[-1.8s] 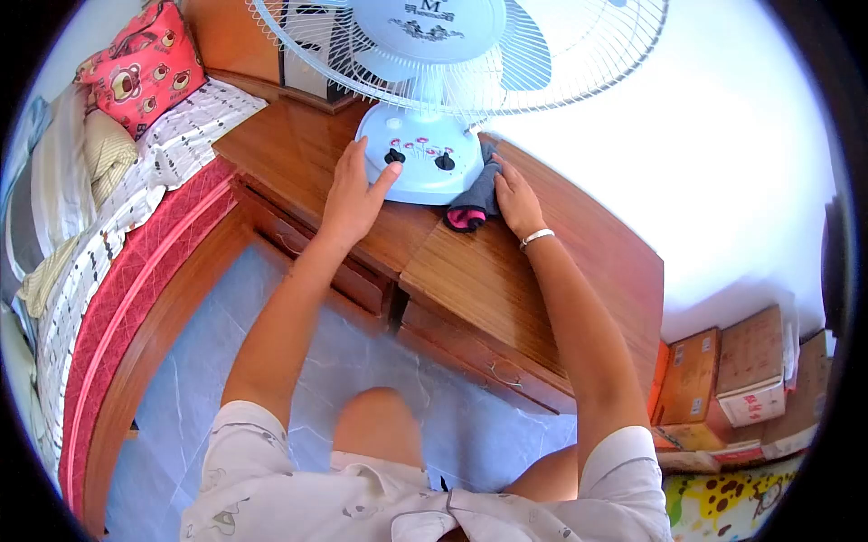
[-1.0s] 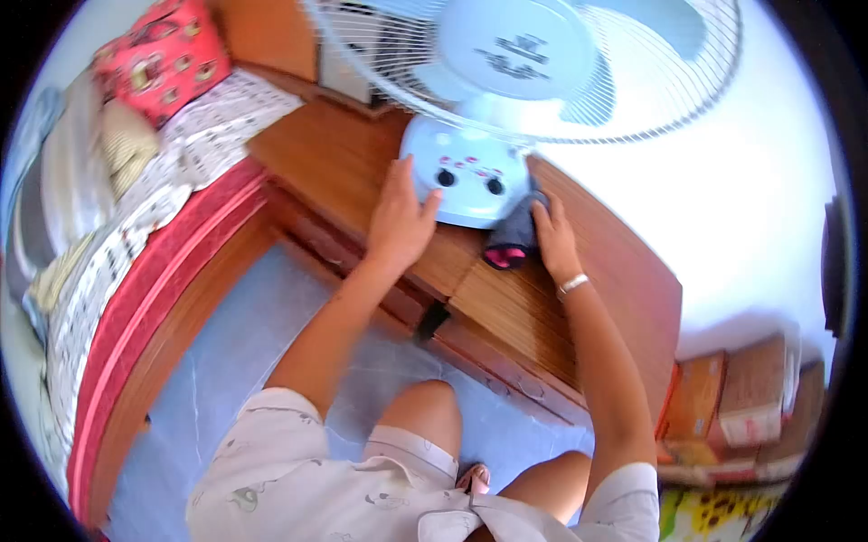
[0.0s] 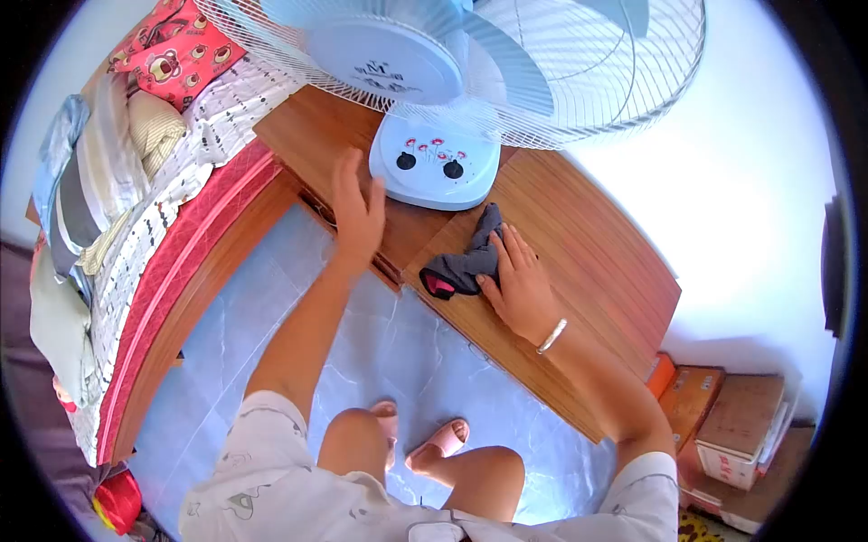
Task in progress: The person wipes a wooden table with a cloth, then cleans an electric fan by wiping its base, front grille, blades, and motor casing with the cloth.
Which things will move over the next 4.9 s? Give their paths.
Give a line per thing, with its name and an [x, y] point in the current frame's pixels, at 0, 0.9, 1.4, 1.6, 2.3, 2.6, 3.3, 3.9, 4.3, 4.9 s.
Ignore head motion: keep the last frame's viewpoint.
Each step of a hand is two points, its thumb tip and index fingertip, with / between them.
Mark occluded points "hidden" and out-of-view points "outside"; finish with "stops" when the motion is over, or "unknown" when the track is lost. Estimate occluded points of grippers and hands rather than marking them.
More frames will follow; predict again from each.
gray and pink cleaning cloth: [465, 262] [418, 234] [357, 202] [332, 185] [313, 166] [310, 168] [303, 172] [195, 64] outside [332, 183]
left hand: [377, 174]/[356, 148] [392, 267]/[396, 248] [322, 227]/[336, 213] [294, 191]/[309, 179] [291, 137]/[287, 111] [269, 145]/[286, 110] [272, 144]/[303, 115] [247, 64]/[290, 48] [240, 40]/outside outside
right hand: [483, 275]/[494, 234] [412, 266]/[421, 227] [353, 230]/[361, 202] [329, 193]/[340, 173] [308, 174]/[341, 151] [308, 174]/[338, 157] [291, 135]/[311, 124] [182, 68]/[189, 68] unknown

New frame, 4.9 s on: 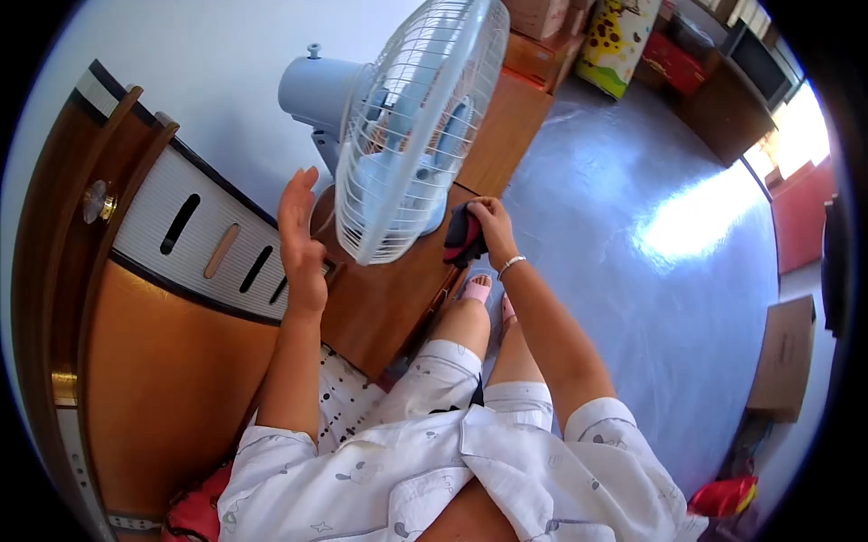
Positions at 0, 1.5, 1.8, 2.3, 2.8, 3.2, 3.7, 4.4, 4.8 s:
light blue electric table fan: [396, 135] [375, 202] [379, 224] [422, 234] [456, 241] [477, 247] [418, 236] [425, 260] [421, 244]
gray and pink cleaning cloth: [464, 234] [502, 361] [503, 393] [536, 311] [484, 345] [490, 358] [508, 394] [452, 360] [444, 357]
right hand: [472, 198]/[472, 196] [503, 326]/[511, 327] [495, 368]/[498, 355] [540, 285]/[539, 279] [482, 346]/[479, 331] [468, 371]/[457, 358] [527, 359]/[527, 343] [465, 359]/[461, 341] [459, 355]/[454, 341]

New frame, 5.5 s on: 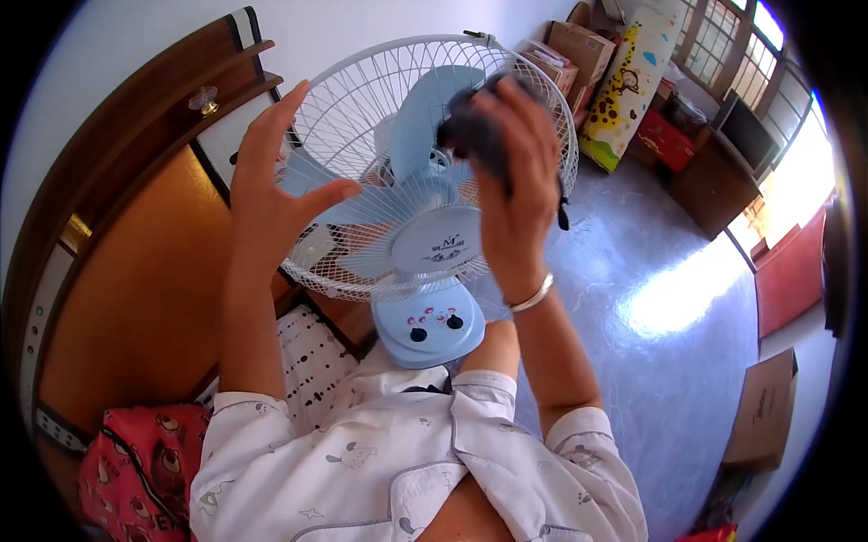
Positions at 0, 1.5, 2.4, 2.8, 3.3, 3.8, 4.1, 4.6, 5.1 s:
light blue electric table fan: [420, 203] [418, 198] [406, 198] [416, 165] [421, 191] [416, 187] [424, 182] [426, 200] [410, 216]
gray and pink cleaning cloth: [483, 133] [598, 133] [472, 125] [390, 217] [553, 121] [495, 252] [592, 161] [367, 99] [360, 139]
left hand: [361, 188]/[306, 88] [335, 226]/[287, 108] [350, 215]/[314, 104] [327, 197]/[295, 97] [307, 181]/[278, 97] [288, 191]/[258, 103] [305, 196]/[270, 100] [327, 206]/[300, 131] [358, 317]/[358, 316]
right hand: [474, 151]/[477, 101] [611, 144]/[621, 119] [485, 116]/[478, 59] [378, 262]/[343, 240] [578, 106]/[587, 84] [486, 271]/[483, 247] [608, 140]/[615, 100] [354, 38]/[396, 32] [358, 39]/[405, 49]

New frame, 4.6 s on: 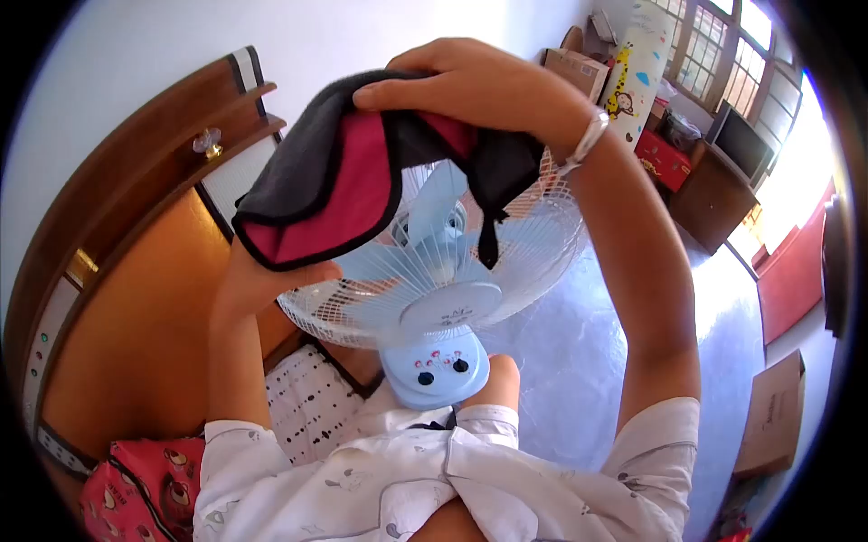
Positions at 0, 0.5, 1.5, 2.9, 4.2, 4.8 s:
light blue electric table fan: [434, 264] [418, 279] [459, 235] [477, 225] [470, 212] [471, 221]
gray and pink cleaning cloth: [373, 163] [367, 203] [423, 99] [448, 286] [585, 239] [585, 242]
left hand: [337, 270]/[306, 190] [365, 361]/[364, 358] [402, 346]/[360, 319] [381, 291]/[364, 248] [300, 170]/[310, 130] [325, 214]/[328, 153]
right hand: [359, 102]/[400, 87] [363, 104]/[410, 108] [439, 53]/[459, 50] [457, 271]/[435, 243] [609, 212]/[590, 204] [609, 220]/[595, 209]

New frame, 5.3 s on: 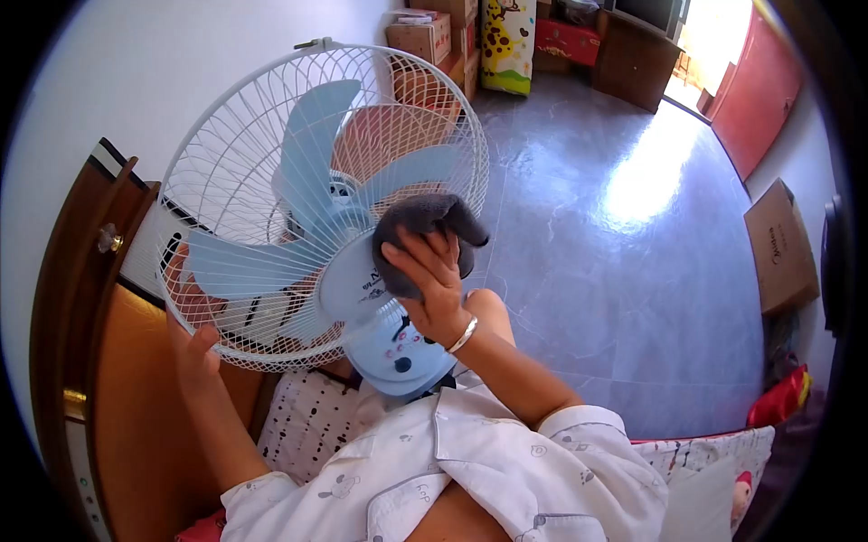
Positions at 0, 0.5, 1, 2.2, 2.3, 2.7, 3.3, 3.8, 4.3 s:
light blue electric table fan: [339, 230] [334, 245] [338, 249] [350, 311] [352, 313] [304, 343] [342, 301] [303, 332] [235, 404]
gray and pink cleaning cloth: [427, 237] [448, 171] [530, 85] [259, 240] [277, 234] [293, 263] [258, 271] [200, 336] [186, 360]
left hand: [209, 328]/[185, 249] [219, 354]/[184, 269] [219, 375]/[180, 284] [246, 380]/[202, 271] [248, 381]/[198, 270] [219, 332]/[236, 311] [347, 351]/[348, 341] [290, 337]/[286, 327] [202, 416]/[126, 364]
right hand: [403, 271]/[398, 229] [391, 220]/[381, 170] [580, 48]/[558, 17] [276, 275]/[186, 132] [295, 276]/[228, 132] [323, 306]/[235, 147] [290, 309]/[205, 182] [222, 365]/[141, 295] [198, 405]/[129, 336]

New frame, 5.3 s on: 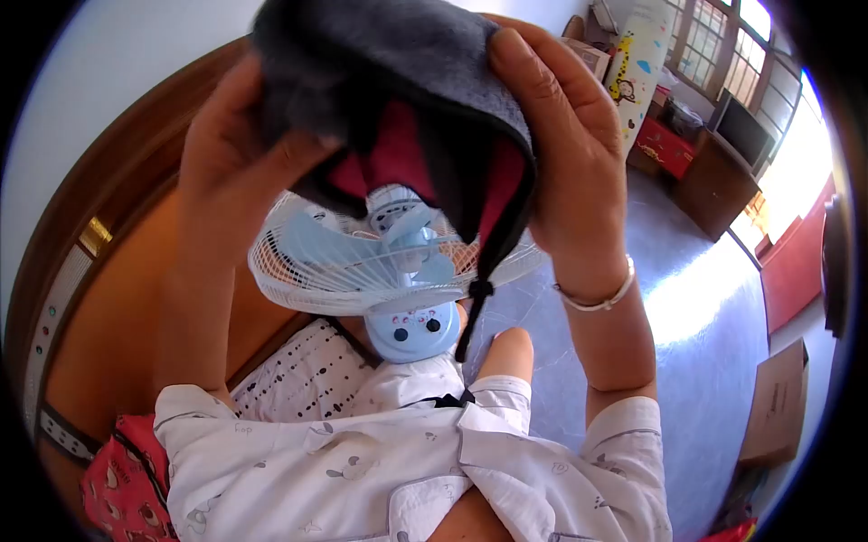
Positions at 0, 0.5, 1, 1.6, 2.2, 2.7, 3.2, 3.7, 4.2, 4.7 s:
light blue electric table fan: [393, 251] [393, 251] [393, 251] [393, 251] [443, 265] [449, 279] [442, 274] [449, 283] [412, 274] [415, 275]
gray and pink cleaning cloth: [400, 108] [535, 125] [541, 198] [502, 224] [507, 223] [499, 233] [519, 257] [530, 255] [501, 277] [512, 285]
left hand: [326, 127]/[325, 57] [503, 104]/[523, 40] [442, 9]/[434, 47] [483, 144]/[490, 71] [484, 194]/[488, 158] [479, 217]/[498, 163] [491, 276]/[530, 191] [534, 244]/[554, 219] [493, 263]/[524, 224] [527, 248]/[525, 238]
right hand: [562, 47]/[492, 31] [594, 157]/[599, 122] [658, 190]/[641, 169] [525, 205]/[525, 126] [524, 196]/[528, 165] [545, 203]/[537, 197] [516, 281]/[538, 198] [534, 239]/[540, 214] [489, 285]/[515, 229] [498, 285]/[508, 247]

